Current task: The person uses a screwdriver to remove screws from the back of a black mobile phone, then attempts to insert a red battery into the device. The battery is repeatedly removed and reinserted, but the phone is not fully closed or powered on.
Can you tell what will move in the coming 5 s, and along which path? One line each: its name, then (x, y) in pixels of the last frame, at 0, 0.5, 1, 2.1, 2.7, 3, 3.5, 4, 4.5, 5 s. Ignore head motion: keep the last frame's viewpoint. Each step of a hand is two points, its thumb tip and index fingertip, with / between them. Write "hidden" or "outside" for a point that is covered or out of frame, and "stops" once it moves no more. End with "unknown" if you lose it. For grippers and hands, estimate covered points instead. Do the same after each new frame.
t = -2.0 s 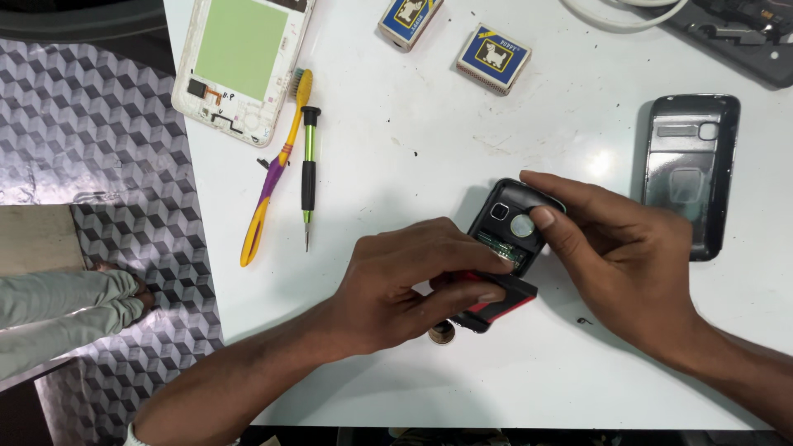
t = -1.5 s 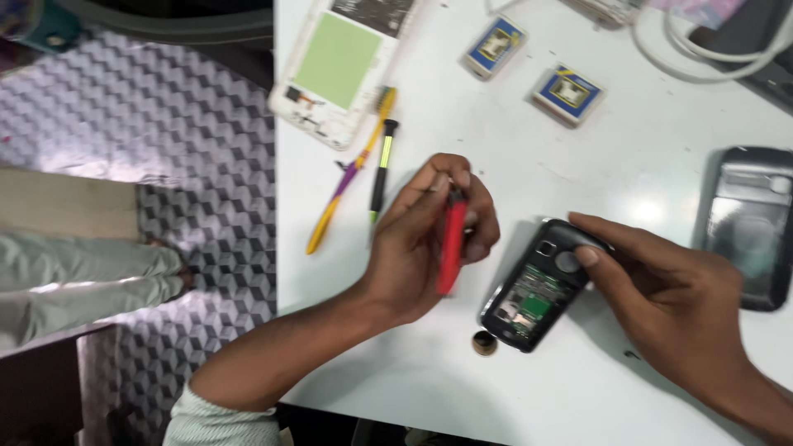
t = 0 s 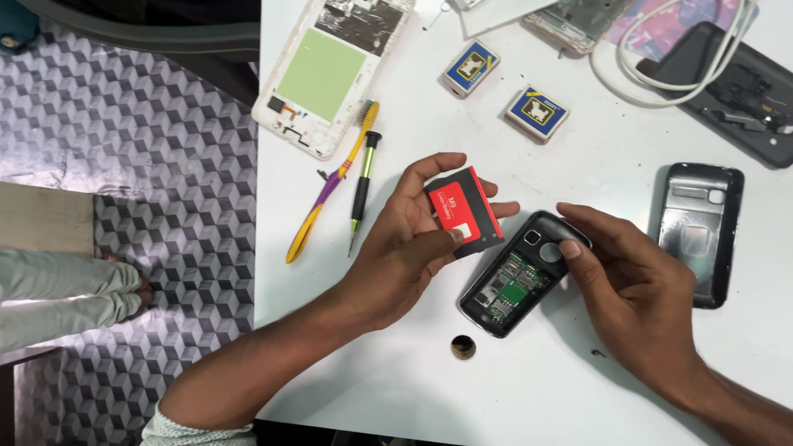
black mobile phone: (522, 274) (522, 280) (539, 278) (528, 274) (523, 281) (525, 284) (530, 286) (534, 285) (533, 284) (539, 277)
red and black battery: (463, 213) (456, 214) (447, 197) (478, 215) (493, 266) (506, 260) (511, 235) (500, 235) (500, 287) (473, 285)
left hand: (462, 238)/(461, 159) (456, 204)/(451, 160) (430, 192)/(440, 174) (451, 229)/(460, 147) (498, 278)/(513, 225) (478, 244)/(510, 214) (482, 250)/(489, 202) (481, 250)/(475, 210) (481, 294)/(490, 284) (433, 292)/(450, 269)
right hand: (569, 250)/(566, 210) (570, 256)/(559, 222) (592, 247)/(575, 216) (581, 249)/(562, 213) (574, 255)/(556, 219) stops

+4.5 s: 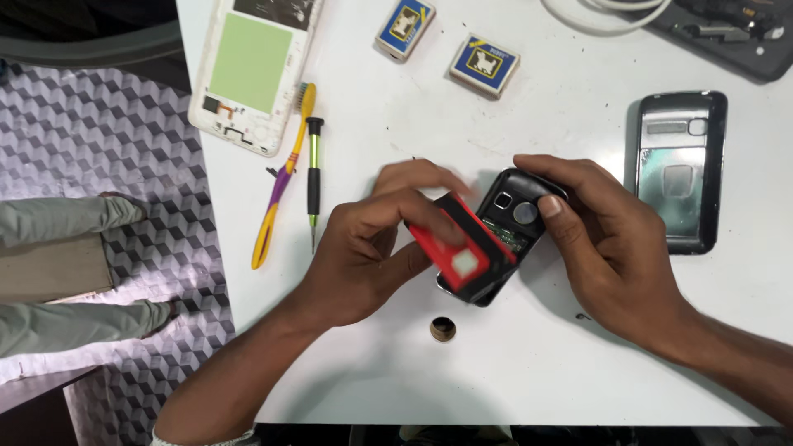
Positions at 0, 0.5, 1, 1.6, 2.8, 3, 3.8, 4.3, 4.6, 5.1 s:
black mobile phone: (502, 238) (506, 230) (504, 232) (496, 241) (490, 248) (489, 249) (492, 247) (493, 246) (498, 242) (498, 251)
red and black battery: (460, 249) (430, 252) (442, 262) (480, 269) (483, 273) (482, 273) (484, 274) (486, 268) (484, 266) (488, 273)
left hand: (443, 259)/(445, 248) (392, 266)/(401, 239) (423, 254)/(435, 204) (435, 275)/(486, 247) (466, 289)/(494, 252) (466, 287)/(500, 250) (473, 303)/(499, 243) (468, 298)/(500, 239) (470, 282)/(450, 205) (466, 277)/(454, 203)
right hand: (544, 205)/(522, 167) (541, 204)/(533, 162) (535, 210)/(525, 170) (516, 222)/(512, 179) (516, 219)/(510, 188) (516, 212)/(510, 187) (517, 222)/(509, 182) (508, 270)/(491, 165) (510, 285)/(496, 185) (511, 292)/(497, 217)

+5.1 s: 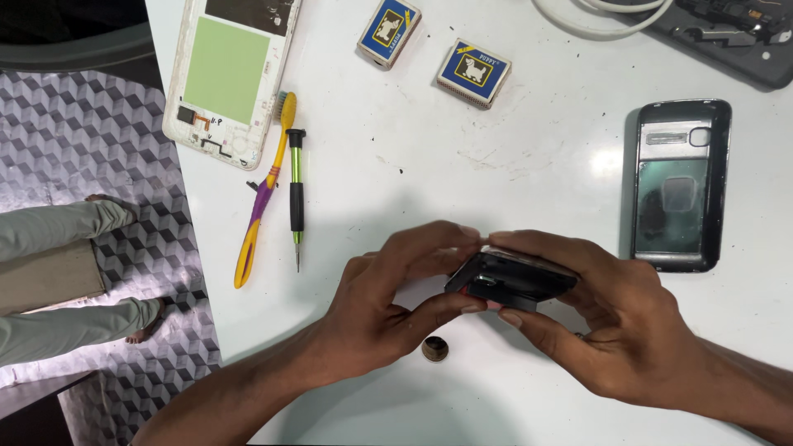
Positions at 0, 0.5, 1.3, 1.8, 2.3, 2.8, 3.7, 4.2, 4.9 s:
black mobile phone: (508, 276) (508, 282) (509, 283) (509, 273) (518, 242) (532, 228) (515, 221) (514, 217) (499, 213)
red and black battery: (497, 301) hidden hidden hidden (503, 274) (492, 283) (471, 259) (468, 265) (490, 280)
left hand: (473, 304)/(460, 225) (472, 304)/(473, 242) (473, 304)/(481, 242) (470, 302)/(467, 220) (496, 317)/(505, 254) (457, 296)/(449, 299) (454, 289)/(450, 278) (445, 289)/(458, 274) (457, 300)/(472, 281)
right hand: (522, 320)/(508, 239) (521, 317)/(505, 243) (520, 315)/(517, 244) (519, 319)/(510, 232) (564, 246)/(531, 179) (575, 220)/(564, 150) (530, 257)/(543, 158) (526, 256)/(537, 170) (521, 259)/(525, 177)

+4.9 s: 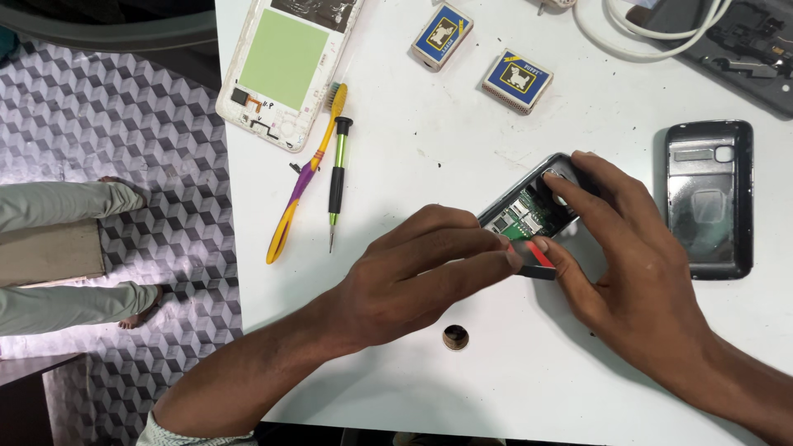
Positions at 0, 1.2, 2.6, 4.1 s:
black mobile phone: (529, 208) (541, 211) (519, 243) (506, 242)
red and black battery: (527, 258) (526, 271) (563, 230) (506, 260)
left hand: (492, 279)/(514, 254) (502, 279)/(495, 241) (520, 314)/(534, 216) (482, 302)/(513, 215)
right hand: (544, 253)/(553, 178) (546, 286)/(539, 243) (584, 250)/(595, 180) (513, 340)/(542, 191)

